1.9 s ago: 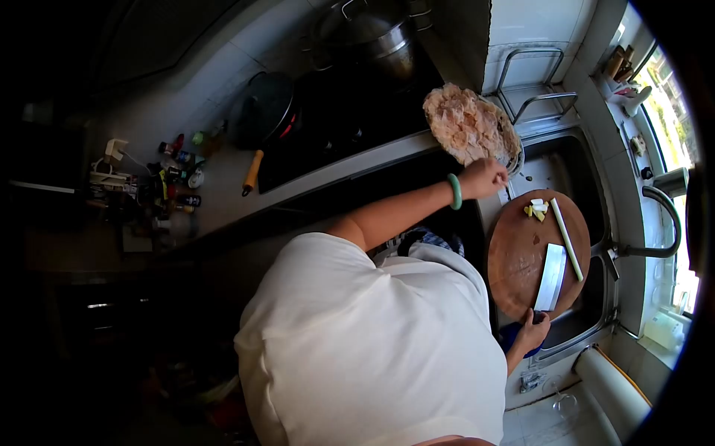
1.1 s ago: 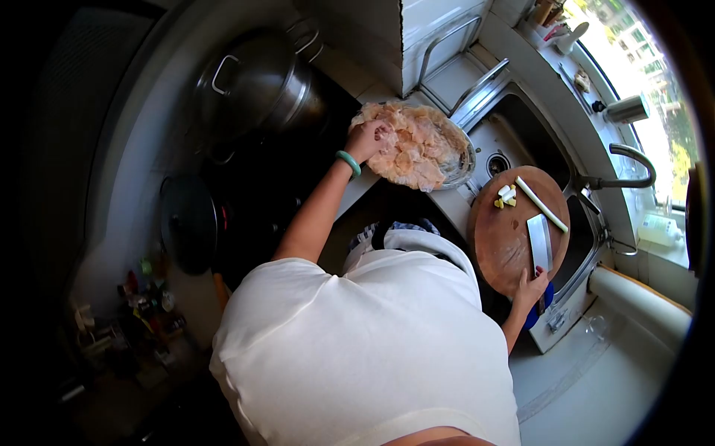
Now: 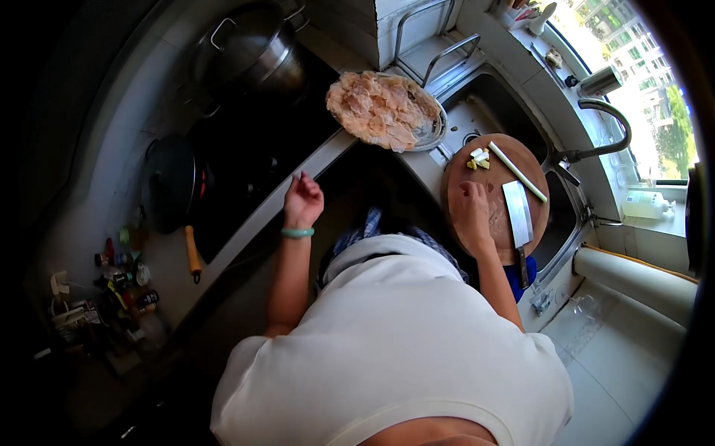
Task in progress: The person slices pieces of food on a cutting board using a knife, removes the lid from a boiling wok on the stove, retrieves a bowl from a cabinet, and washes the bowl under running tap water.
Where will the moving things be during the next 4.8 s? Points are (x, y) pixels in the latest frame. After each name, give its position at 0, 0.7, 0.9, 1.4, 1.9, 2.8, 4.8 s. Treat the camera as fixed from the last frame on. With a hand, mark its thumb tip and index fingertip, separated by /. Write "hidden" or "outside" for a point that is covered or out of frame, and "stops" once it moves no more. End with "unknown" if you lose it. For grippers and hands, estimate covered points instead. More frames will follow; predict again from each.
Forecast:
left hand: (294, 170)/(302, 171) (243, 258)/(247, 254) (197, 294)/(190, 284) (152, 323)/(152, 309) (149, 304)/(153, 291) (151, 336)/(153, 324) (149, 379)/(148, 378)
right hand: (462, 195)/(465, 182) (382, 233)/(381, 226) (352, 232)/(350, 226) (255, 270)/(252, 264) (257, 275)/(256, 272) (258, 232)/(255, 233) (89, 372)/(85, 370)

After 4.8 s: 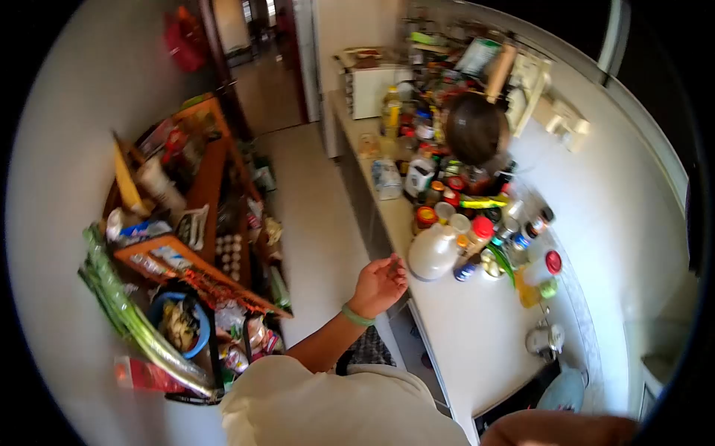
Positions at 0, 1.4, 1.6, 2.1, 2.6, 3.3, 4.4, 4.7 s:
glossy dark cabinet door: hidden (310, 38) (310, 38) (310, 38) (325, 43) outside (314, 23) (321, 33)
left hand: (385, 253)/(388, 252) (258, 79)/(260, 76) (269, 70)/(270, 69) (301, 76)/(302, 74) (312, 82)/(314, 79) (296, 85)/(302, 84) (296, 87)/(304, 86) (301, 83)/(311, 80)
right hand: (599, 445)/(612, 435) (291, 79)/(290, 76) (290, 72)/(290, 70) (298, 58)/(298, 58) (305, 52)/(306, 51) (299, 25)/(301, 21) (292, 22)/(294, 22) (298, 43)/(301, 41)

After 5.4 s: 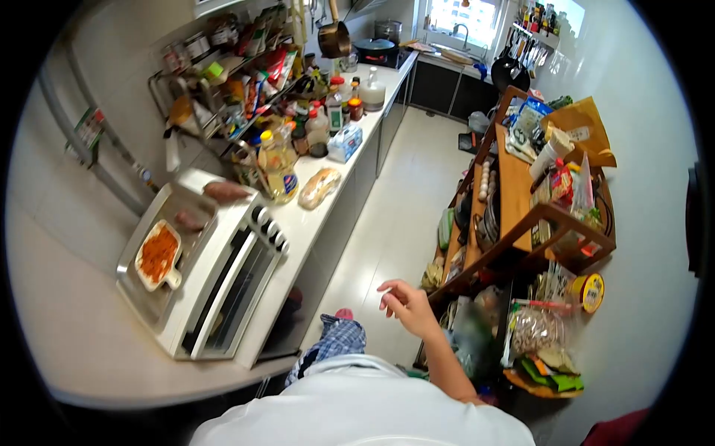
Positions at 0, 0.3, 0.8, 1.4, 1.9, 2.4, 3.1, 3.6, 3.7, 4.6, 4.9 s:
left hand: (283, 389)/(277, 383) (309, 328)/(307, 328) (407, 134)/(405, 132) (423, 80)/(414, 68) (417, 60)/(409, 55) (430, 57)/(424, 56) (438, 50)/(438, 50) (421, 41)/(420, 41) (421, 43)/(419, 43) (426, 41)/(425, 41) (427, 41)/(427, 41)
right hand: (386, 294)/(380, 289) (392, 216)/(387, 215) (420, 127)/(416, 128) (443, 79)/(440, 80) (448, 74)/(447, 75) (449, 67)/(448, 69) (457, 54)/(455, 55) (456, 48)/(455, 48) stops

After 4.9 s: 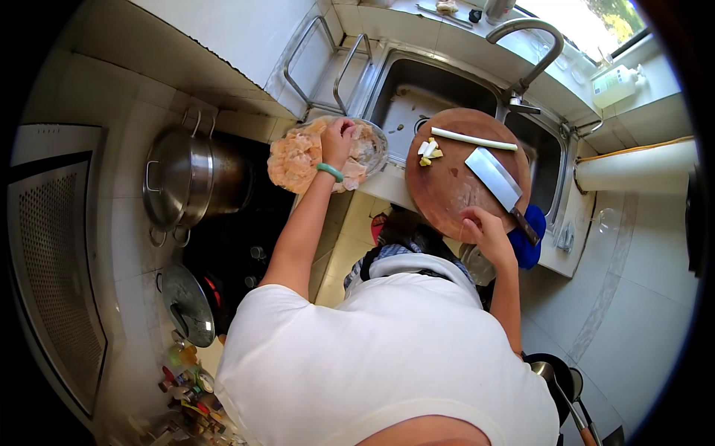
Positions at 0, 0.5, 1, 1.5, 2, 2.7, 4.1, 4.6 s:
steel cleaver with dark handle: (497, 183) (497, 182) (496, 181) (484, 195) (469, 210) (464, 176) (496, 202) (485, 204)
thin slice of raw meat: (351, 132) (447, 163) (470, 197) (474, 198) (476, 196) (474, 195) (474, 193) (332, 135)
left hand: (351, 122)/(350, 121) (448, 152)/(449, 146) (451, 186)/(453, 176) (462, 202)/(465, 196) (461, 203)/(464, 198) (451, 197)/(457, 192) (473, 195)/(469, 187) (335, 140)/(334, 130)
right hand: (466, 219)/(465, 212) (513, 226)/(528, 214) (512, 219)/(523, 208) (489, 241)/(488, 250) (474, 250)/(475, 261) (469, 213)/(469, 227) (496, 234)/(496, 244) (488, 236)/(490, 247)

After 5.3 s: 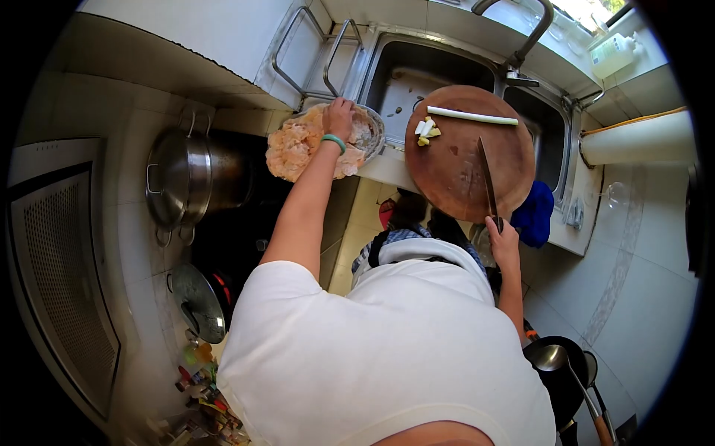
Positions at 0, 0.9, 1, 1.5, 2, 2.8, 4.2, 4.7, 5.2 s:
thin slice of raw meat: hidden hidden hidden hidden (357, 119) (354, 136) (470, 174) (482, 173) (480, 172)
left hand: (353, 110)/(353, 100) (352, 106)/(351, 105) (353, 105)/(351, 104) (350, 114)/(351, 113) (353, 113)/(356, 113) (349, 132)/(353, 133) (460, 167)/(461, 157) (464, 181)/(472, 173) (464, 185)/(471, 178)
right hand: (488, 215)/(492, 228) (487, 212)/(491, 226) (487, 212)/(490, 226) (486, 211)/(490, 226) (486, 209)/(490, 224) (486, 209)/(490, 224) (497, 230)/(499, 245) (495, 223)/(495, 243) (489, 212)/(490, 231)

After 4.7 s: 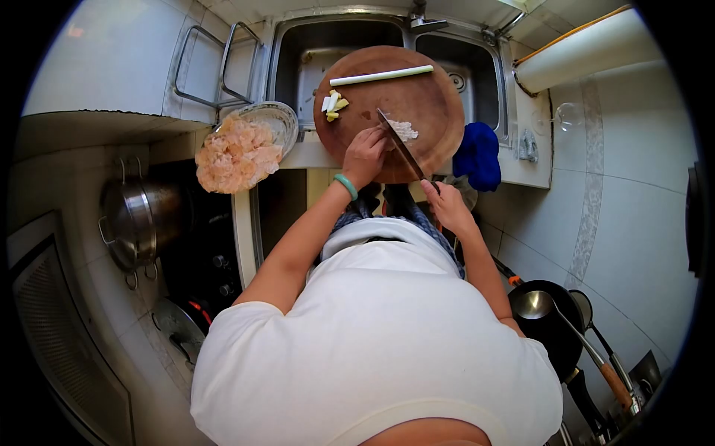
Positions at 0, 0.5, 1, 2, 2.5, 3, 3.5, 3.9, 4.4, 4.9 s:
steel cleaver with dark handle: (402, 148) (393, 139) (402, 148) (432, 121) (432, 107) (421, 125) (403, 153) stops
glass wok lid with black handle: (182, 333) (182, 333) (182, 333) (182, 333) (182, 333) (183, 332) (189, 318) (175, 326) (165, 356) (162, 352)
left hand: (382, 144)/(387, 133) (384, 147)/(388, 138) (384, 146)/(388, 136) (368, 121)/(364, 117) (361, 131)/(358, 127) (158, 333)/(157, 339) (174, 335)/(180, 335) (170, 357)/(174, 362) (174, 387)/(173, 384) (170, 386)/(168, 381)
right hand: (423, 178)/(433, 199) (414, 169)/(425, 188) (420, 179)/(427, 198) (447, 150)/(464, 146) (453, 144)/(463, 132) (432, 114)/(445, 96) (335, 214)/(339, 200) (297, 210)/(299, 195) (286, 197)/(290, 189) (294, 197)/(297, 189)

